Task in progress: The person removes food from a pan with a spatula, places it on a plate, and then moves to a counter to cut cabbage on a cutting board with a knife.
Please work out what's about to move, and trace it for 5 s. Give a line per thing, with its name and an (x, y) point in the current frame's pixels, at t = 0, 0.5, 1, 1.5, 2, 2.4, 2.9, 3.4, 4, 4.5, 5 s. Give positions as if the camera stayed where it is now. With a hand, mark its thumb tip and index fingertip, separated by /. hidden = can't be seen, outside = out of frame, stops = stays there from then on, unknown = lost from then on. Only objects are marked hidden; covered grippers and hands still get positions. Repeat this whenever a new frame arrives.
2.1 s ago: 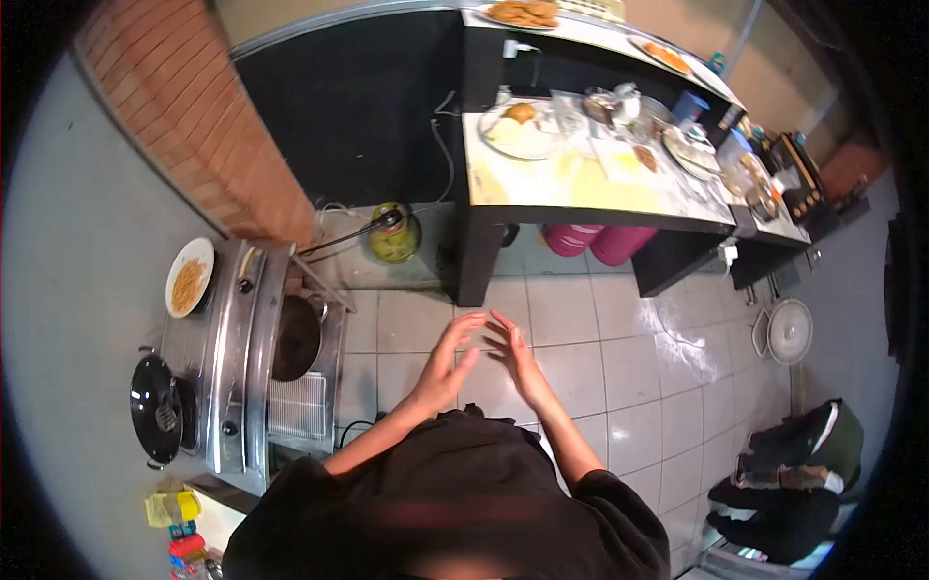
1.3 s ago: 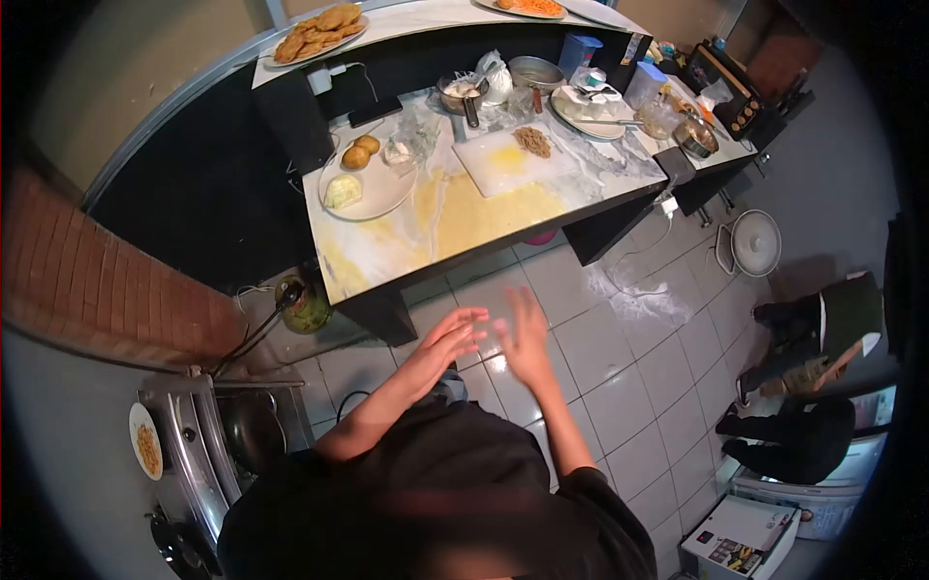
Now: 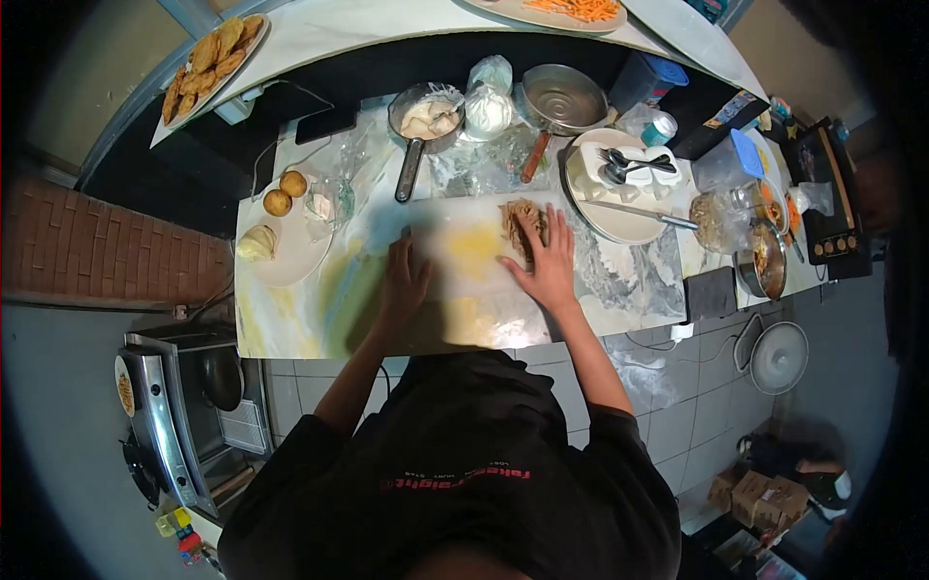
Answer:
long kitchen knife: (642, 213) (642, 213) (642, 213) (642, 213) (642, 213) (642, 213) (642, 213) (642, 213) (631, 209) (626, 222) (494, 250)
left hand: (427, 264)/(411, 237) (443, 247)/(428, 221) (443, 246)/(429, 222) (444, 248)/(430, 222) (444, 248)/(431, 223) (444, 248)/(430, 223) (449, 249)/(434, 224) (452, 269)/(445, 270) (498, 273)/(498, 278) (455, 262)/(452, 264) (374, 269)/(378, 281)
right hand: (508, 256)/(526, 214) (504, 235)/(504, 210) (502, 246)/(503, 217) (518, 248)/(513, 228) (505, 232)/(502, 208) (578, 228)/(579, 219) (597, 291)/(595, 267) (632, 286)/(637, 265) (680, 233)/(668, 210) (679, 262)/(672, 236) (511, 301)/(523, 299)

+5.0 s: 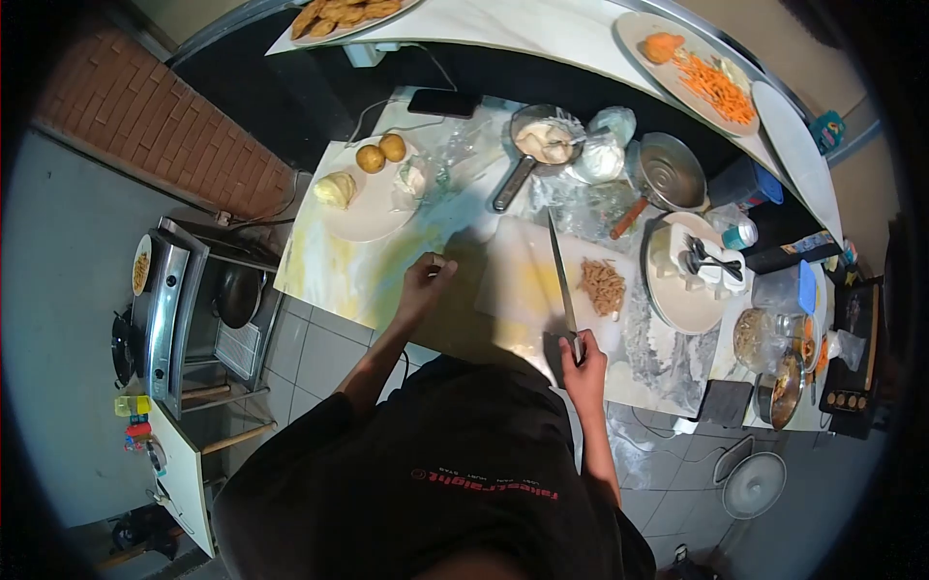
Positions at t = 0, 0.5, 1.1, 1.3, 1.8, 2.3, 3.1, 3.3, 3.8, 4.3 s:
long kitchen knife: (565, 290) (537, 286) (557, 262) (540, 247) (498, 205) (550, 270) (561, 289) (548, 289) (537, 297) (534, 295)
pale cabbage chunk: (335, 190) (335, 190) (330, 188) (332, 188) (461, 253) (495, 293) (521, 284) (520, 285) (528, 288) (530, 286)
left hand: (449, 262)/(447, 274) (373, 231)/(361, 219) (339, 191)/(320, 178) (306, 178)/(326, 181) (455, 249)/(449, 235) (488, 312)/(491, 268) (508, 305)/(517, 271) (515, 310)/(522, 281) stops
right hand: (562, 342)/(573, 344) (531, 334)/(542, 355) (540, 313)/(540, 320) (519, 299)/(522, 302) (464, 271)/(487, 248) (504, 319)/(525, 300) (549, 342)/(543, 347) (537, 349)/(538, 353) (527, 354)/(534, 362) (524, 356)/(532, 365)

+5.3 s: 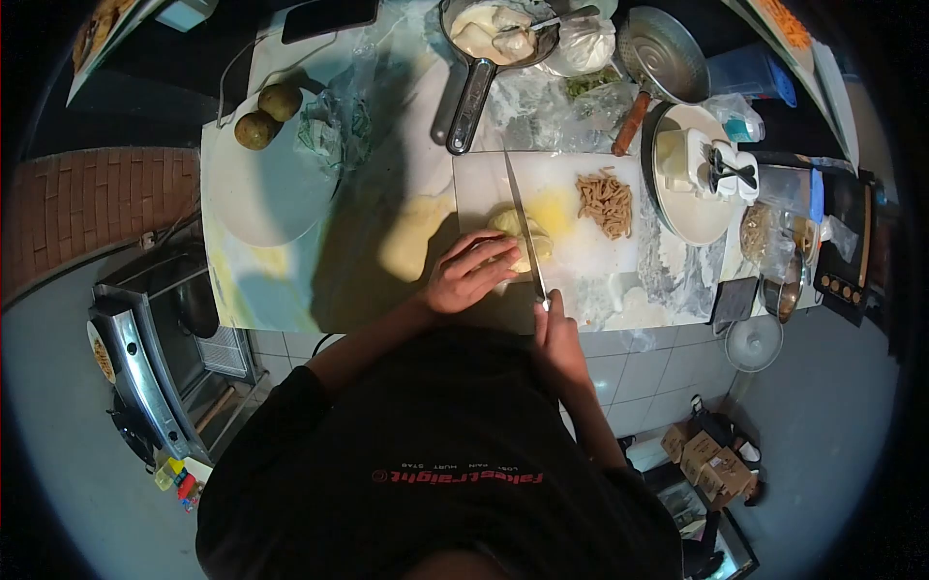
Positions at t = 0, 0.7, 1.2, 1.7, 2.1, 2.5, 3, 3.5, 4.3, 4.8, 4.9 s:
long kitchen knife: (527, 232) (522, 237) (514, 228) (512, 219) (517, 226) (516, 222) (513, 209) (530, 254) (526, 253) stops
pale cabbage chunk: (520, 239) (521, 248) (519, 248) (519, 247) (522, 247) (521, 243) (522, 240) (530, 264) stops
left hand: (509, 274)/(517, 251) (511, 284)/(515, 246) (508, 280)/(508, 245) (509, 280)/(510, 244) (508, 283)/(511, 243) (510, 280)/(510, 241) (509, 277)/(511, 239) (587, 204)/(593, 183) (572, 170)/(560, 168) stops
right hand: (534, 305)/(546, 298) (540, 310)/(547, 297) (526, 299)/(538, 285) (526, 286)/(539, 283) (525, 301)/(537, 296) (522, 295)/(537, 291) (520, 279)/(534, 278) (541, 299)/(554, 297) (542, 298)/(556, 287) stops

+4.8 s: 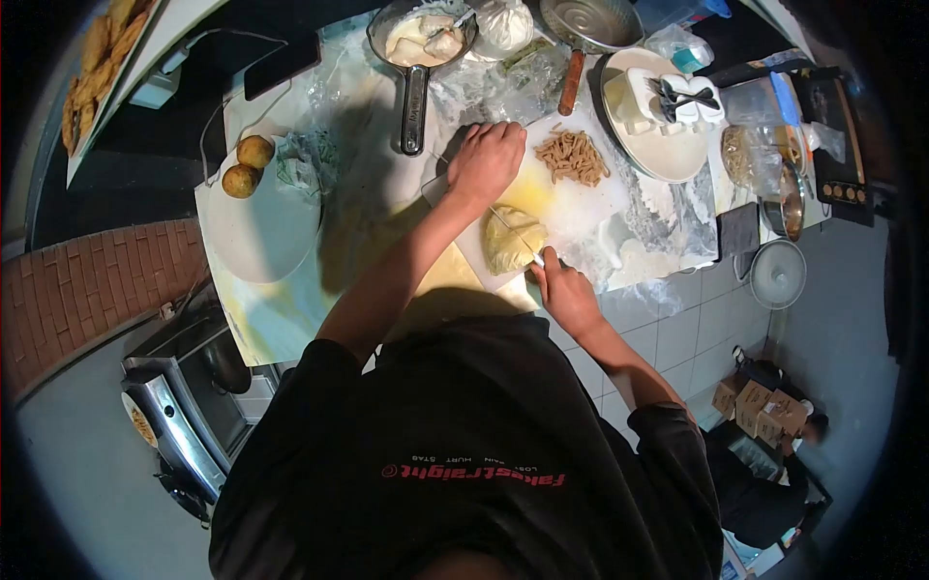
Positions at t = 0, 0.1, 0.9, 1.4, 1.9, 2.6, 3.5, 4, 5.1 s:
long kitchen knife: (508, 228) (507, 225) (510, 231) (510, 232) (509, 229) (501, 226) (486, 204) stops
pale cabbage chunk: (514, 239) (514, 239) (514, 239) (514, 239) (514, 239) (514, 239) (504, 228) (498, 220) (507, 208)
left hand: (522, 136)/(513, 139) (517, 137)/(507, 141) (513, 148)/(505, 145) (507, 155)/(497, 155) (510, 157)/(503, 148) (504, 149)/(495, 142) (504, 259)/(477, 205) (496, 250)/(472, 199) (475, 244)/(454, 197)

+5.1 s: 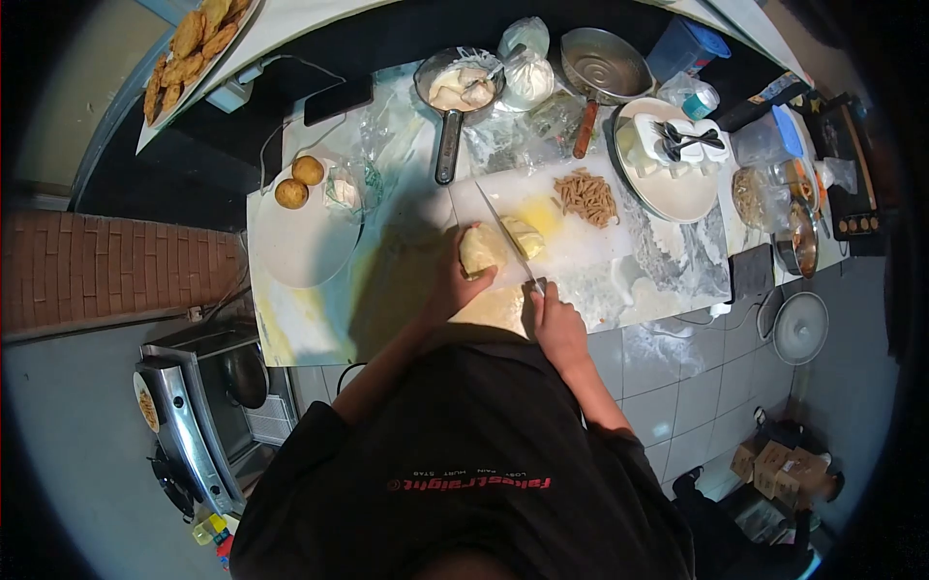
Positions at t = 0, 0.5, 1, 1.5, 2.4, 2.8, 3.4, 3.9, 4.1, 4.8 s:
long kitchen knife: (509, 239) (516, 240) (506, 216) (567, 183) (468, 233) (358, 227) (296, 215) (444, 165) (469, 169) (538, 140)
pale cabbage chunk: (524, 238) (524, 238) (518, 235) (529, 234) (375, 258) (322, 289) (328, 283) (441, 235) (456, 239) (462, 260)
small cabbage wedge: (480, 249) (389, 273) (291, 233) (288, 239) stops
left hand: (493, 268)/(477, 225) (400, 295)/(385, 260) (308, 247)/(276, 214) (417, 269)/(396, 236) (376, 267)/(370, 243) (317, 296)/(312, 278) (318, 290)/(309, 269) (451, 242)/(431, 212) (465, 245)/(443, 214) (442, 273)/(448, 221)
right hand: (533, 294)/(548, 296) (557, 298)/(563, 290) (520, 262)/(547, 225) (538, 245)/(545, 254) (515, 276)/(514, 259) (401, 251)/(400, 240) (344, 281)/(340, 260) (458, 243)/(467, 232) (477, 247)/(487, 241) (501, 252)/(506, 233)

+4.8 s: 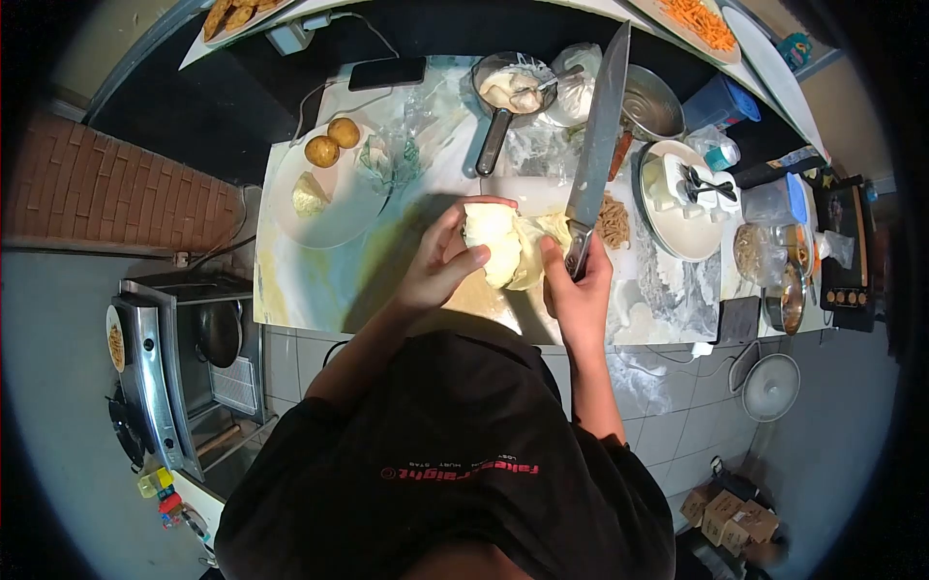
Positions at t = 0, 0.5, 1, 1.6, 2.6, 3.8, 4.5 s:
long kitchen knife: (597, 152) (688, 156) (687, 117) (628, 109) (577, 221) (538, 258) (535, 256)
pale cabbage chunk: (505, 244) (548, 222) (562, 208) (542, 216) (529, 244) (523, 246) (526, 253)
left hand: (490, 249)/(503, 203) (529, 241)/(537, 173) (551, 244)/(565, 166) (535, 244)/(546, 169) (534, 259)/(527, 218) (527, 266)/(526, 217) (527, 270)/(526, 229)
right hand: (544, 243)/(549, 228) (591, 225)/(604, 211) (594, 226)/(605, 202) (572, 238)/(583, 212) (573, 279)/(568, 280) (550, 323)/(561, 327) (545, 320)/(556, 325)

